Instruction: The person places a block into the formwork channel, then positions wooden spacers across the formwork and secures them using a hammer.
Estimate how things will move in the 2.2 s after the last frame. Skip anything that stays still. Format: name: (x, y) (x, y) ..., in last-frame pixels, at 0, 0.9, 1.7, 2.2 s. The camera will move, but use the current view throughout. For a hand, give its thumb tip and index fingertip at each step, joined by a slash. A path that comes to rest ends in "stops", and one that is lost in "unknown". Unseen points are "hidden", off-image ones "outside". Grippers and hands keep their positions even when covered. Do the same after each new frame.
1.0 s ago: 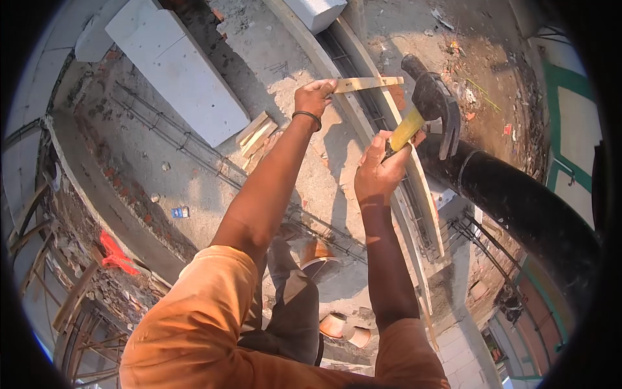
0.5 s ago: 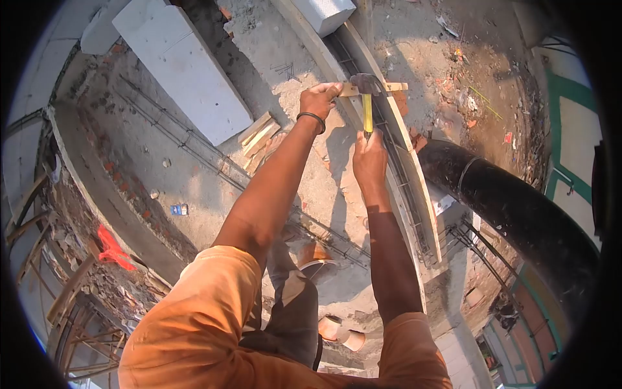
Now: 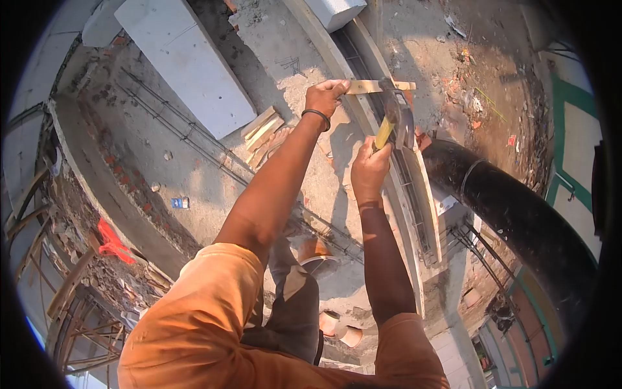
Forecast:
claw hammer with yellow handle: (389, 121) (394, 164) (400, 111) (330, 296)
thin wooden spacer strip: (374, 87) (395, 82) (391, 84) (399, 79)
left hand: (347, 83)/(347, 85) (363, 98)/(370, 73) (369, 109)/(374, 79) (370, 74)/(371, 47)
right hand: (371, 137)/(378, 137) (373, 180)/(373, 185) (390, 135)/(395, 141) (317, 304)/(314, 310)

